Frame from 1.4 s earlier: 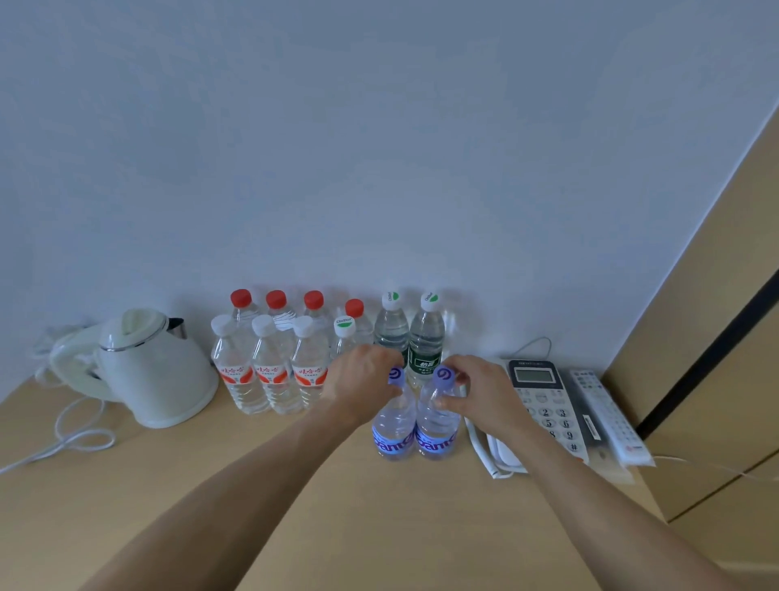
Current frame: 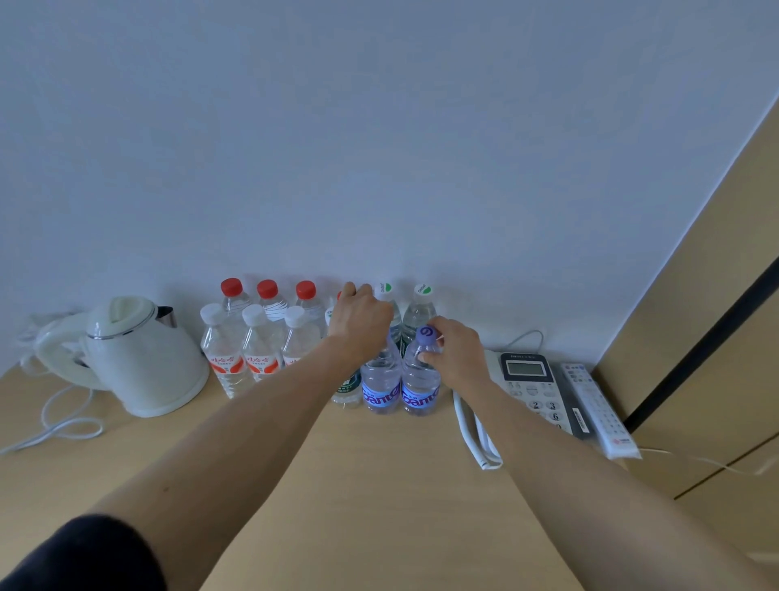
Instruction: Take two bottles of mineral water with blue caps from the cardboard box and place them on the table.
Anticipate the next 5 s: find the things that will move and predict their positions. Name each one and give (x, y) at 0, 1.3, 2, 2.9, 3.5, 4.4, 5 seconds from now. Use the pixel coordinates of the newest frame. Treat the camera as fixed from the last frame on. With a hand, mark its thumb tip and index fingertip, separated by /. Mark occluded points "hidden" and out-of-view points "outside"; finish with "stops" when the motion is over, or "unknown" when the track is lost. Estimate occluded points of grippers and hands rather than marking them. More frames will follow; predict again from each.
blue-capped Ganten water bottle: (421, 373) (404, 374) (404, 374) hidden hidden hidden hidden
left hand: (379, 329)/(379, 321) (354, 360)/(374, 328) (425, 393)/(427, 364) outside unknown
right hand: (423, 356)/(427, 333) (449, 379)/(433, 328) (469, 442)/(479, 403) outside unknown

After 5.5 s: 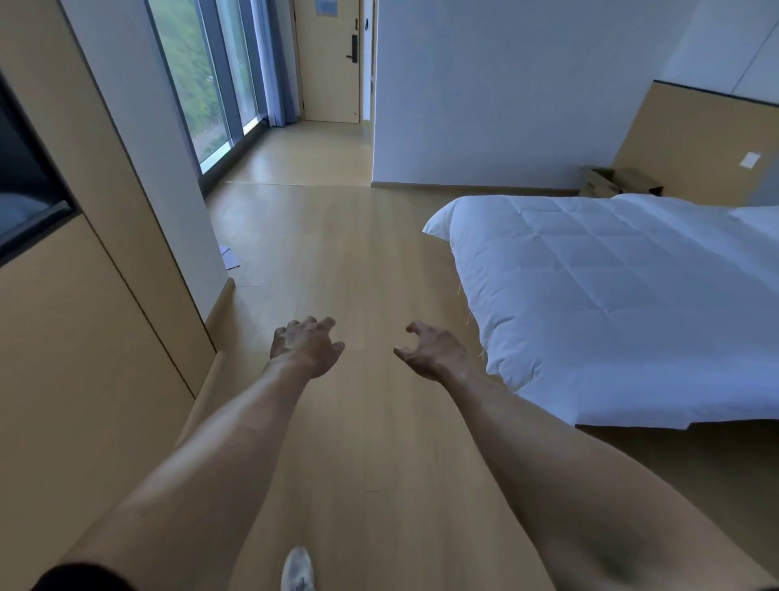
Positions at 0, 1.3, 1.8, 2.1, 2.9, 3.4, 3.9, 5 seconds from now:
left hand: (342, 339)/(331, 321) (340, 190)/(335, 187) (357, 172)/(352, 170) (363, 159)/(360, 157) (382, 133)/(380, 132) (403, 124)/(403, 120) (416, 117)/(418, 115) (490, 115)/(493, 115)
right hand: (395, 345)/(409, 329) (365, 193)/(376, 192) (376, 176)/(384, 175) (382, 164)/(390, 164) (396, 137)/(404, 138) (413, 127)/(420, 130) (423, 120)/(431, 122) (494, 121)/(502, 124)

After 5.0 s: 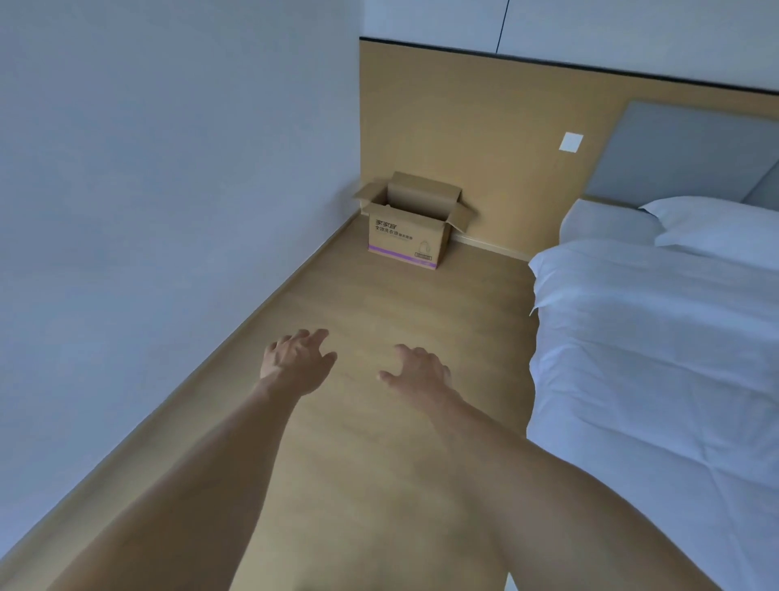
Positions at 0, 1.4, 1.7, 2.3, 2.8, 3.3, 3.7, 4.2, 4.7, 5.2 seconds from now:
left hand: (334, 349)/(326, 330) (355, 174)/(355, 174) (370, 158)/(371, 159) (389, 146)/(391, 147) (395, 141)/(396, 144) (402, 143)/(402, 147) (404, 158)/(404, 162) (412, 195)/(413, 198) (420, 225)/(419, 224) (428, 236)/(427, 233)
right hand: (379, 372)/(395, 352) (382, 185)/(394, 183) (395, 169)/(404, 169) (412, 153)/(421, 158) (413, 145)/(423, 149) (424, 154)/(433, 159) (427, 171)/(436, 177) (427, 201)/(436, 208) (433, 227)/(444, 230) (433, 234)/(446, 235)

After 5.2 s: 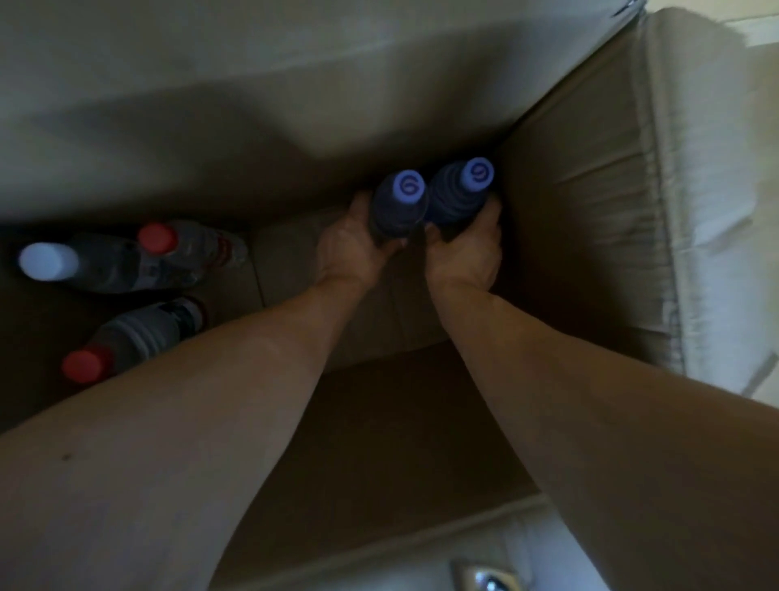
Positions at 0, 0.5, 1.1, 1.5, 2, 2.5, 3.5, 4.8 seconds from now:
blue-capped Ganten water bottle: (398, 207) (390, 211) (336, 243) (332, 245) (275, 265) hidden hidden hidden
blue-capped Ganten water bottle: (459, 195) (449, 191) (397, 230) (397, 233) (427, 241) hidden hidden hidden
left hand: (406, 240)/(375, 195) (396, 233)/(367, 196) (342, 275)/(318, 224) (354, 273)/(325, 230) (336, 272)/(329, 217) unknown
right hand: (428, 224)/(490, 190) (429, 205)/(478, 177) (384, 255)/(418, 204) (377, 258)/(408, 213) (405, 228)/(426, 202) unknown

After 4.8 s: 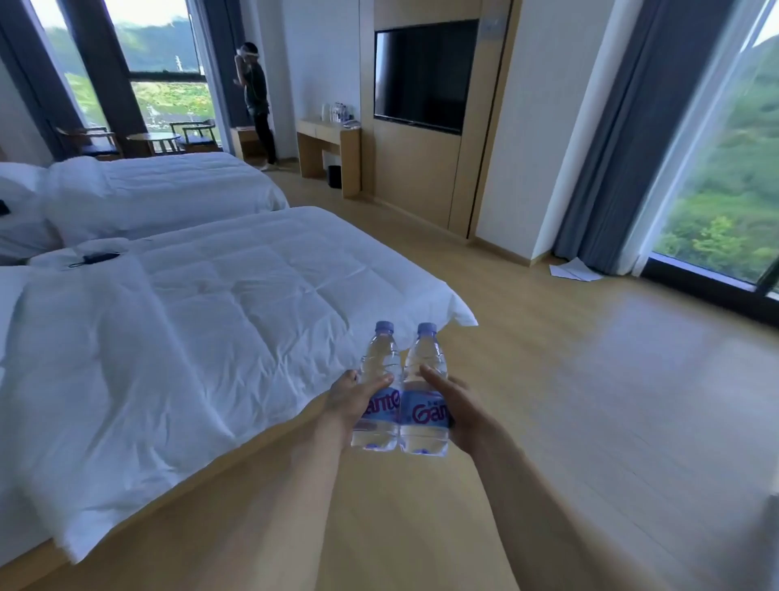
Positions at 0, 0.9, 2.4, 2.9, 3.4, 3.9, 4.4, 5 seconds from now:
blue-capped Ganten water bottle: (379, 389) (480, 284) (557, 227) (546, 208) (530, 192) (512, 179) (475, 179) (432, 166)
blue-capped Ganten water bottle: (425, 392) (516, 292) (578, 239) (565, 216) (547, 200) (523, 186) (487, 181) (442, 168)
left hand: (394, 376)/(378, 381) (491, 277)/(485, 282) (567, 219)/(556, 227) (554, 202)/(548, 205) (537, 188)/(531, 189) (517, 174)/(509, 176) (479, 175)/(472, 176) (435, 163)/(429, 163)
right hand: (415, 372)/(411, 379) (510, 276)/(506, 286) (576, 229)/(570, 235) (563, 206)/(561, 216) (544, 191)/(545, 200) (521, 180)/(520, 186) (484, 176)/(483, 180) (439, 163)/(439, 168)

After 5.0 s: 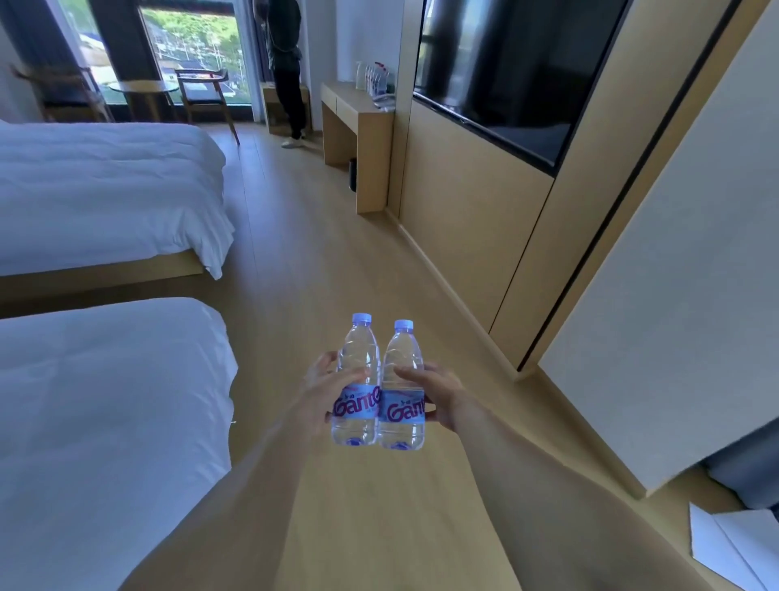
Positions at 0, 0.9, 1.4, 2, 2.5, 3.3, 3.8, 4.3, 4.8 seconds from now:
blue-capped Ganten water bottle: (357, 381) (344, 233) (314, 199) (289, 171) (280, 140) (276, 113) (275, 106) (278, 93) (292, 89)
blue-capped Ganten water bottle: (402, 388) (371, 240) (338, 202) (309, 170) (298, 139) (291, 117) (288, 110) (290, 97) (303, 92)
left hand: (370, 375)/(357, 360) (353, 225)/(340, 224) (321, 193)/(313, 192) (292, 160)/(287, 169) (284, 128)/(276, 137) (280, 105)/(276, 111) (278, 99)/(275, 104) (281, 88)/(278, 90) (294, 83)/(292, 86)
right hand: (391, 372)/(398, 370) (363, 228)/(367, 235) (330, 190)/(335, 198) (301, 160)/(308, 167) (291, 132)/(296, 137) (286, 109)/(292, 118) (284, 102)/(289, 110) (286, 90)/(290, 97) (299, 86)/(303, 93)

